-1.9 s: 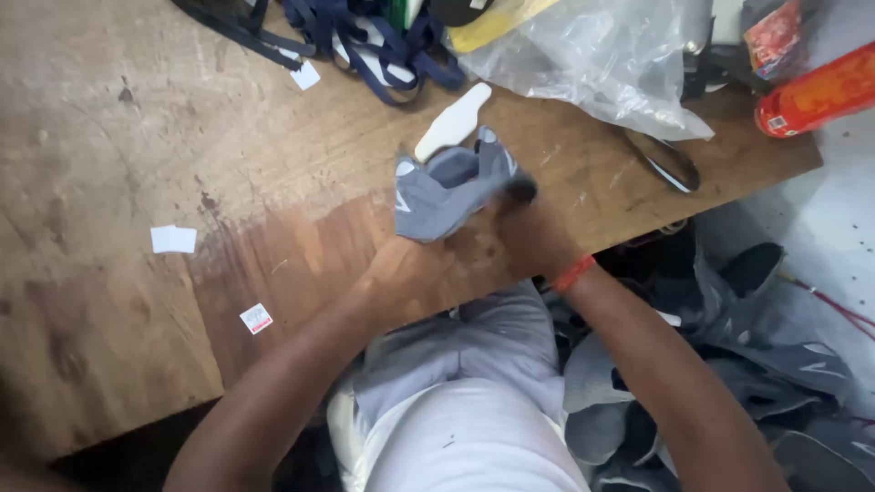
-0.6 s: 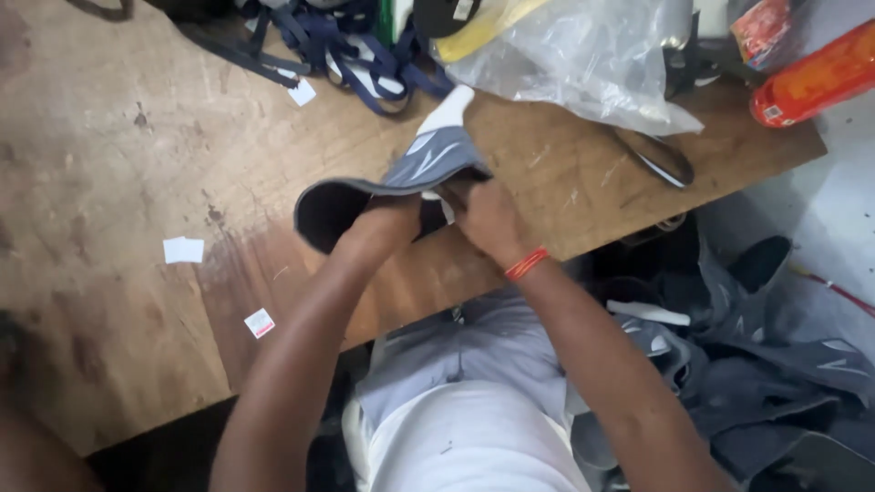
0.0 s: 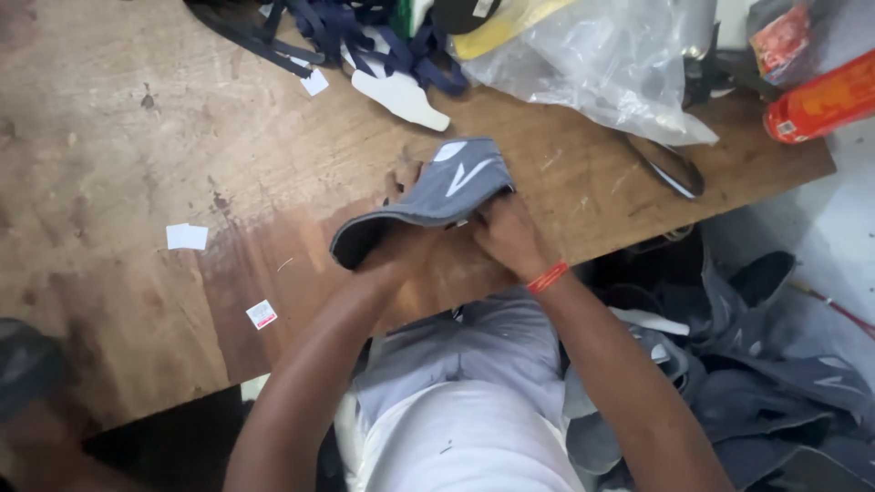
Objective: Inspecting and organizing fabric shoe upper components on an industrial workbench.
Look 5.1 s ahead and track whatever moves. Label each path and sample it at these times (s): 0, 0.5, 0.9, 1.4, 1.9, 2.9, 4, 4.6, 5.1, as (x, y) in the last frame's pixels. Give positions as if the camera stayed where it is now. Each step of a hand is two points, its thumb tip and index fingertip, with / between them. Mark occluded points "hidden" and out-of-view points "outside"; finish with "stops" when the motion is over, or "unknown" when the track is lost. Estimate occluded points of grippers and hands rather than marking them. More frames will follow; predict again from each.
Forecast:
gray fabric shoe upper: (431, 195) (440, 193) (442, 200) (439, 216) (434, 223) (425, 196) (479, 174) (486, 184) (490, 175)
left hand: (448, 208)/(448, 169) (458, 197)/(445, 172) (454, 220)/(449, 187) (463, 254)/(458, 197) (446, 233)/(451, 200) (476, 249)/(475, 213) (435, 192)/(431, 169) (448, 200)/(444, 183) (447, 216)/(439, 204)
right hand: (475, 220)/(473, 205) (480, 222)/(476, 201) (495, 217)/(484, 199) (464, 254)/(467, 222) (475, 257)/(463, 237) (481, 184)/(450, 148) (466, 187)/(455, 171) (462, 193)/(468, 169) (477, 192)/(476, 173)

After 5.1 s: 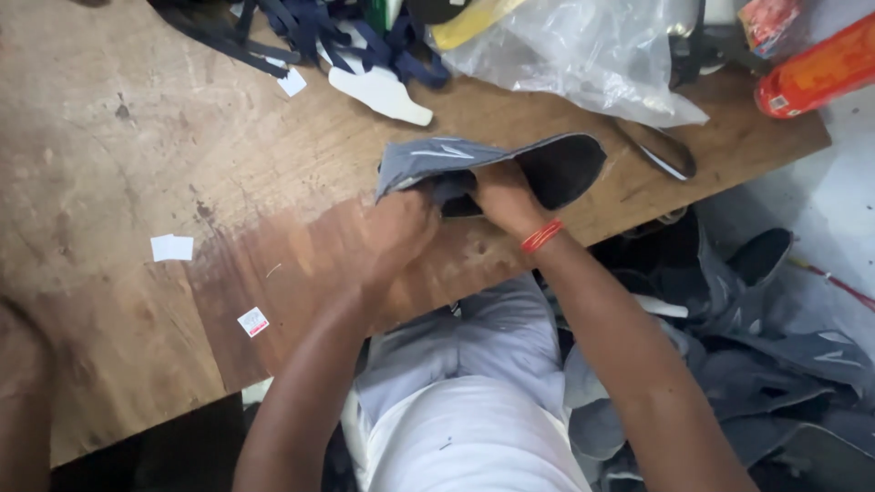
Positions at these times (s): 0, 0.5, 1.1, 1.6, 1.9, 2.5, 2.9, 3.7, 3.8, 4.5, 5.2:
gray fabric shoe upper: (481, 161) (486, 155) (488, 165) (492, 181) (491, 188) (491, 194) (499, 168) (500, 185) (494, 188) (492, 175) hidden
left hand: (437, 206)/(429, 194) (437, 214)/(444, 185) (443, 215)/(449, 189) (444, 243)/(451, 223) (447, 252)/(459, 218) (457, 265)/(455, 214) (499, 273)/(477, 210) (495, 286)/(477, 250) (495, 287)/(467, 247) (408, 179)/(409, 121) (434, 173)/(431, 137)
right hand: (469, 179)/(467, 159) (468, 174)/(465, 142) (473, 180)/(467, 159) (474, 190)/(473, 167) (483, 191)/(475, 161) (486, 214)/(475, 180) (485, 224)/(478, 194) (464, 214)/(445, 191) (465, 215)/(433, 194) (443, 245)/(428, 216) (461, 265)/(457, 253)

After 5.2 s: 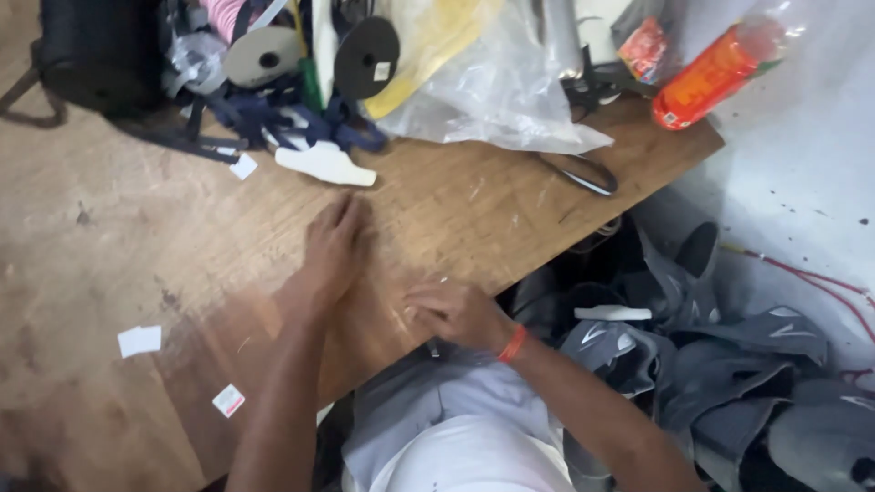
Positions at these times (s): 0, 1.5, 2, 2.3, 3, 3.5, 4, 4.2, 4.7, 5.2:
dark-handled scissors: hidden hidden (363, 136) (405, 177) (439, 269) (445, 268) (432, 270) (377, 241) (53, 293) outside
tangled navy ribbon: (301, 120) (301, 120) (301, 109) (308, 126) (308, 126) (318, 127) (278, 112) stops
left hand: (372, 235)/(364, 203) (300, 100)/(297, 98) (289, 118)/(263, 94) (361, 211)/(357, 182) (374, 282)/(376, 247) (380, 193)/(387, 182) (381, 290)/(374, 273) (357, 282)/(355, 283) (124, 302)/(126, 291) outside
right hand: (410, 315)/(404, 305) (373, 115)/(360, 105) (362, 176)/(376, 169) (417, 210)/(435, 192) (459, 310)/(478, 305) (472, 304)/(483, 300) (473, 248)/(474, 266) (457, 188)/(442, 202) (425, 221)/(423, 220) (422, 227)/(422, 226)

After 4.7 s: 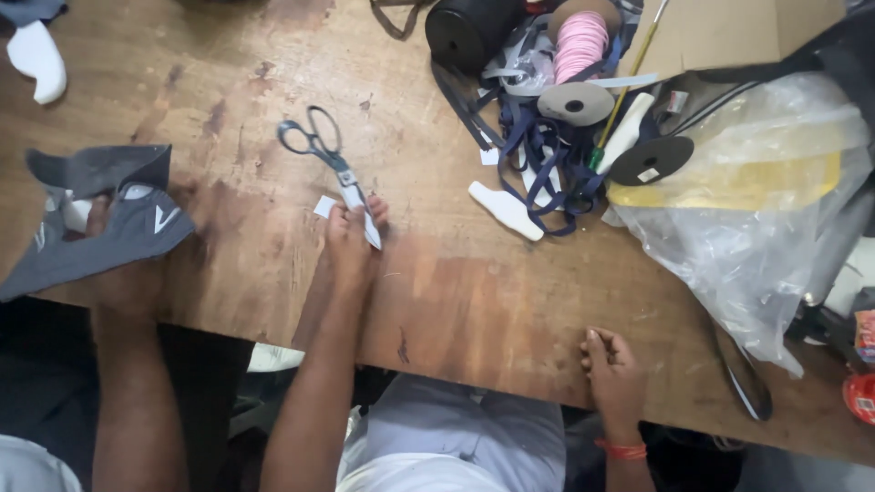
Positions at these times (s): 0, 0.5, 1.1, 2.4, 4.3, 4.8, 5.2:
white foam padding piece: (506, 210) (506, 210) (506, 210) (507, 171) (476, 212) stops
dark-handled scissors: (339, 169) (165, 105) (21, 88) hidden hidden hidden hidden
bunch of gray shoe uppers: hidden hidden hidden hidden outside (379, 152) (365, 169)
left hand: (364, 208)/(369, 203) (201, 132)/(200, 127) (75, 117)/(61, 103) (524, 217)/(541, 197) (310, 19)/(317, 6) (402, 172)/(410, 160) (335, 117)/(304, 67)
right hand: (595, 340)/(589, 336) (588, 342)/(584, 338) (583, 341)/(581, 338) (589, 335)/(586, 332) (560, 354)/(581, 333) (555, 356)/(579, 331) (553, 367)/(580, 340)

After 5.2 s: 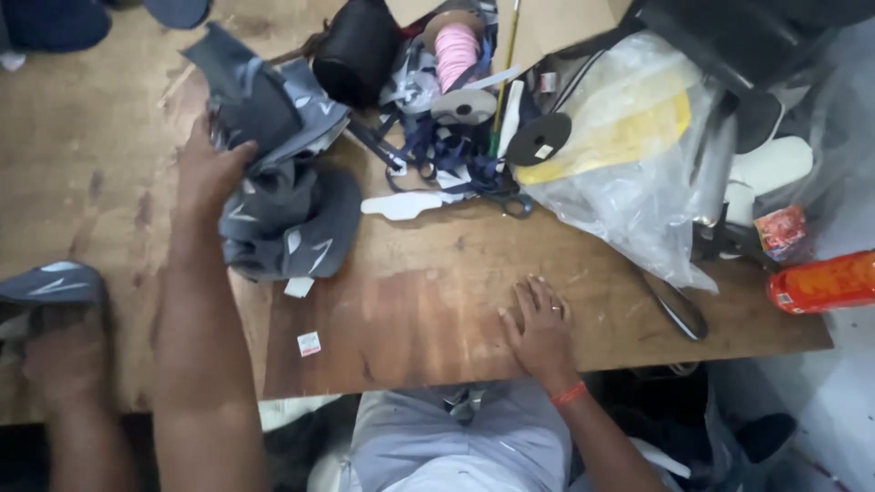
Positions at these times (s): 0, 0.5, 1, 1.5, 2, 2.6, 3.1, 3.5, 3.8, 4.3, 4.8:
gray fabric shoe upper: hidden (282, 121) (472, 317) (469, 361) (491, 262) (452, 250) (499, 238) (495, 269) (488, 261) (508, 235) (512, 240)
left hand: (243, 141)/(201, 102) (255, 139)/(234, 129) (490, 291)/(475, 286) (453, 265)/(452, 220) (490, 338)/(490, 324) (476, 285)/(474, 251) (486, 256)/(485, 255) (474, 303)/(477, 294) (498, 330)/(509, 328) (500, 308)/(493, 290) (503, 300)/(501, 284)
right hand: (503, 315)/(520, 284) (494, 315)/(512, 287) (501, 312)/(525, 275) (513, 323)/(504, 290) (526, 286)/(535, 288) (457, 286)/(452, 265) (499, 273)/(508, 260) (503, 286)/(516, 288) (512, 289)/(512, 284) (503, 278)/(506, 273) (517, 273)/(520, 271)

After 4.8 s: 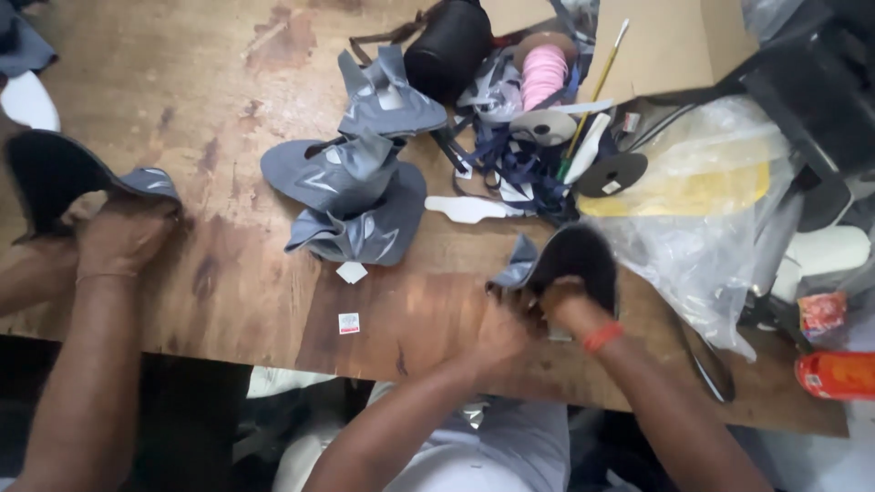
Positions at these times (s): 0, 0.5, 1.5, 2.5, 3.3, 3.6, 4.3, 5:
gray fabric shoe upper: (558, 267) (546, 283) (562, 296) (522, 287) (534, 285) (534, 304) (560, 302) (494, 265)
left hand: (542, 326)/(541, 309) (545, 307)/(554, 281) (514, 285)/(522, 260) (491, 319)/(508, 293) (514, 306)/(527, 291) (529, 329)/(549, 299) (494, 339)/(496, 336) (494, 286)/(505, 274)
right hand: (553, 299)/(556, 298) (549, 295)/(545, 288) (536, 332)/(542, 300) (537, 321)/(524, 287) (540, 322)/(545, 306) (530, 353)/(524, 306) (552, 326)/(549, 294) (528, 294)/(526, 288)

